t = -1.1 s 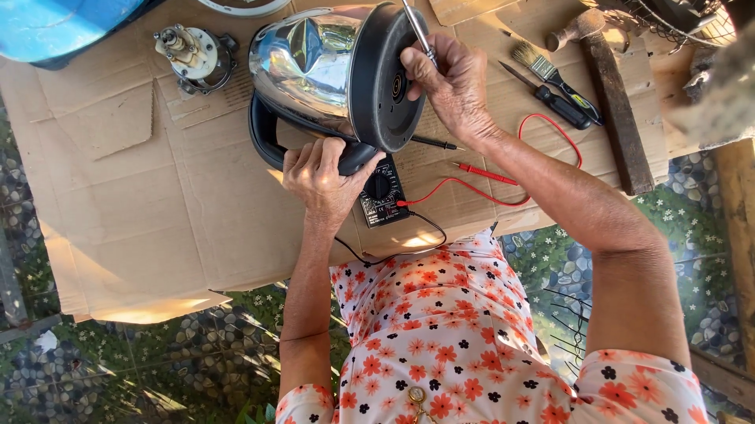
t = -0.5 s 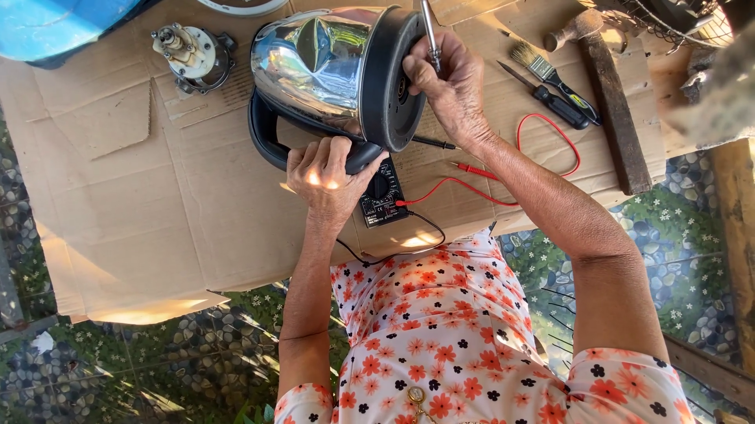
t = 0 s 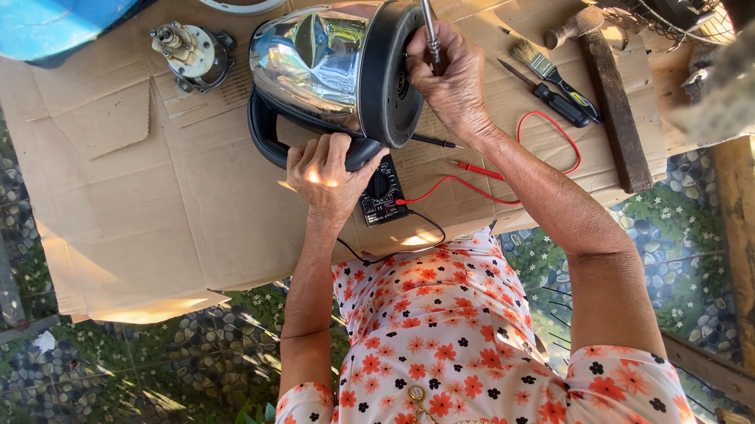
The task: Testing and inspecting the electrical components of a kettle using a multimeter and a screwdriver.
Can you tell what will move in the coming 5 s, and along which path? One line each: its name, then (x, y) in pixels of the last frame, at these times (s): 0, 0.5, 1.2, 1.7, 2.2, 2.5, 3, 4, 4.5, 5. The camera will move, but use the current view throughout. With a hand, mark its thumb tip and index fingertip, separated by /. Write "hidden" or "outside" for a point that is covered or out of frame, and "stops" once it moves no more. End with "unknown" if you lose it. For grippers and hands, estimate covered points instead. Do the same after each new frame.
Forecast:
steel electric kettle with black handle: (330, 78) (332, 80) (332, 76) (330, 74) (331, 68) (330, 68) (329, 69) (318, 72) (309, 83) (305, 87)
round black kettle base cover: (395, 75) (397, 77) (400, 76) (394, 75) (395, 68) (396, 65) (397, 64) (475, 43) (499, 19) (515, 3)
clear-handled tester screwdriver: (432, 35) (431, 34) (485, 55) (474, 70) (508, 77) (501, 88) (502, 100) stops
left hand: (388, 141)/(345, 152) (391, 142)/(347, 152) (388, 140)/(345, 151) (385, 141)/(339, 151) (388, 134)/(340, 144) (388, 126)/(344, 140) (393, 124)/(345, 134) (374, 124)/(326, 134) (344, 146)/(295, 152) (344, 143)/(297, 154)
right hand: (422, 63)/(417, 58) (410, 50)/(416, 68) (478, 70)/(475, 71) (467, 85)/(469, 79) (510, 97)/(515, 83) (502, 103)/(509, 84) (391, 105)/outside (522, 37)/(521, 10) unknown

